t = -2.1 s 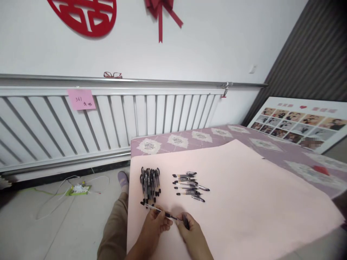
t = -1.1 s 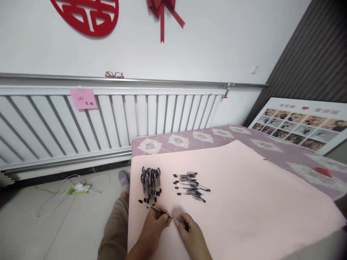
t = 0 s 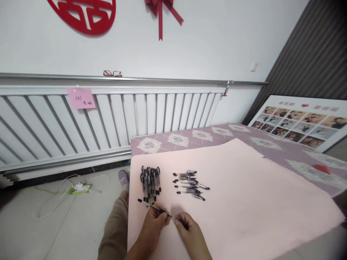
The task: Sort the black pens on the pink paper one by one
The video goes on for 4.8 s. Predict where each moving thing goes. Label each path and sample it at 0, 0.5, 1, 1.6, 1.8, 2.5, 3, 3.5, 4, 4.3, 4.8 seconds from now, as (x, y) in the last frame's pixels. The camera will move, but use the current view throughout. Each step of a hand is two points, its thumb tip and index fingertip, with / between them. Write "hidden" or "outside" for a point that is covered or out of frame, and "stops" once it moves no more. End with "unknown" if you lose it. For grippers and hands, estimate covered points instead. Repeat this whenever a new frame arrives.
black gel pen: (155, 208) (158, 209) (176, 210) (194, 208) (193, 206) (191, 206) (192, 206) (191, 207) (192, 205) (191, 203) (190, 203)
black pen cap: (184, 224) (182, 223) (197, 222) (216, 212) (213, 207) (196, 208) (200, 209) (199, 210) (198, 210) (196, 206) (195, 207)
left hand: (169, 212)/(163, 210) (172, 216)/(167, 214) (190, 222)/(185, 216) (183, 206)/(185, 205) (183, 206)/(186, 208) (183, 203)/(185, 205) (180, 207)/(184, 204) (179, 209)/(182, 205) (180, 205)/(182, 205) (180, 202)/(182, 203) (179, 203)/(182, 202)
right hand: (176, 220)/(178, 224) (174, 219)/(175, 222) (188, 218)/(191, 220) (209, 210)/(211, 214) (208, 204)/(208, 207) (196, 207)/(191, 205) (202, 207)/(196, 202) unknown

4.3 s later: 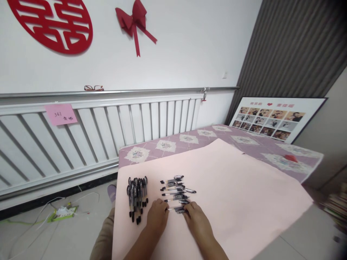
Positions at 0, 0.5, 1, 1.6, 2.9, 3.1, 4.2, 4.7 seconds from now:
black gel pen: hidden hidden hidden (138, 206) (141, 224) (144, 220) (148, 241) (153, 227)
black pen cap: hidden hidden hidden hidden (140, 207) (148, 208) (172, 228) (179, 225)
left hand: (166, 210)/(169, 210) (165, 211)/(168, 209) (146, 231)/(150, 234) (132, 224)/(133, 228) (141, 215)/(144, 213) (145, 226)/(147, 223) (154, 241)/(156, 244) (145, 229)/(145, 224)
right hand: (186, 211)/(183, 212) (186, 211)/(184, 211) (173, 210)/(171, 213) (138, 213)/(137, 208) (141, 236)/(142, 227) (149, 231)/(151, 227) (162, 222)/(164, 224) (170, 218)/(171, 224)

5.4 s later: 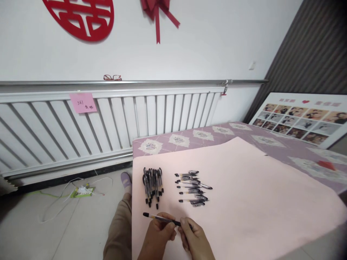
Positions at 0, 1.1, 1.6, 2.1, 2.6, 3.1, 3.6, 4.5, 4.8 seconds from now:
black gel pen: (162, 219) (161, 216) (161, 216) (161, 216) (159, 216) (159, 216) (158, 216) (177, 219) (192, 217)
black pen cap: (190, 227) (191, 226) (190, 227) (190, 227) (192, 226) (191, 228) (195, 228) (208, 230) (222, 231)
left hand: (174, 222)/(173, 221) (172, 217)/(170, 216) (173, 217)/(170, 216) (172, 218)/(171, 217) (170, 214)/(168, 216) (179, 221)/(172, 219) (175, 216)/(168, 216) (194, 226)/(190, 224) (194, 216)/(189, 207)
right hand: (181, 216)/(181, 232) (180, 218)/(180, 228) (179, 218)/(181, 231) (179, 219)/(180, 231) (180, 221)/(181, 221) (179, 221)/(179, 224) (184, 221)/(183, 222) (196, 224)/(197, 225) (211, 226)/(211, 224)

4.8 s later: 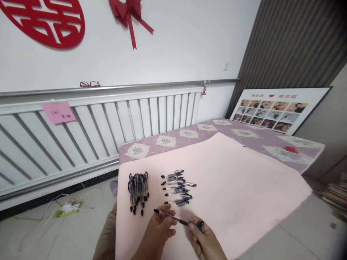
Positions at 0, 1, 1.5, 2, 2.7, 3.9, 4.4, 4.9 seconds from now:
black gel pen: (172, 217) (183, 209) stops
black pen cap: (200, 225) (198, 203) (199, 208) (196, 208) (203, 200) (194, 200) stops
left hand: (172, 215)/(170, 206) (171, 212)/(174, 213) stops
right hand: (189, 222)/(191, 220) (196, 202)/(193, 203) (197, 207)/(193, 206) (194, 208)/(191, 207) (199, 199)/(197, 197) (201, 206)/(205, 214) (197, 211)/(195, 213) (196, 209)/(196, 212)

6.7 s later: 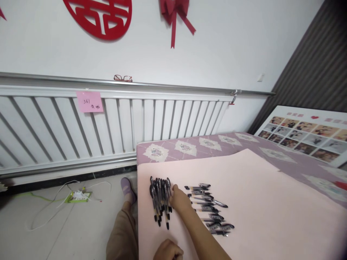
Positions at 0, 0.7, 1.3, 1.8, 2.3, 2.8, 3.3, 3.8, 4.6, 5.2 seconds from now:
black gel pen: (170, 194) (175, 213) (176, 237) outside outside outside outside outside outside outside
black pen cap: (169, 183) (172, 200) (176, 221) (213, 256) outside outside outside outside outside outside
right hand: (174, 197)/(172, 191) (179, 230)/(178, 219) outside/(179, 255) (201, 250)/(195, 244) (238, 248)/(235, 248) (214, 255)/outside (215, 256)/(208, 251) (213, 255)/(210, 257) (211, 259)/outside (211, 255)/outside

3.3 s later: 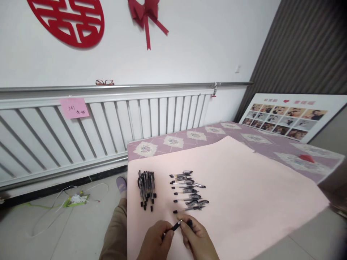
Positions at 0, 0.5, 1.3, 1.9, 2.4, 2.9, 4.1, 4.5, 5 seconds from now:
black gel pen: (168, 232) (167, 233) (167, 234) (166, 231) (167, 234) (167, 234) (165, 234) (165, 233) (177, 227)
black pen cap: (189, 224) (191, 223) (191, 226) (193, 226) (191, 228) (190, 229) (189, 225) (189, 225) (211, 227)
left hand: (169, 232)/(173, 235) (169, 234)/(173, 235) (169, 234)/(172, 238) (171, 231)/(175, 231) (172, 231)/(177, 232) (172, 232)/(178, 232) (169, 231)/(174, 233) (169, 230)/(174, 231) (180, 226)/(184, 227)
right hand: (180, 218)/(178, 217) (181, 218)/(180, 221) (180, 222)/(180, 226) (180, 219)/(181, 226) (179, 222)/(182, 231) (178, 221)/(184, 235) (178, 221)/(180, 229) (179, 220)/(179, 228) (201, 222)/(201, 224)

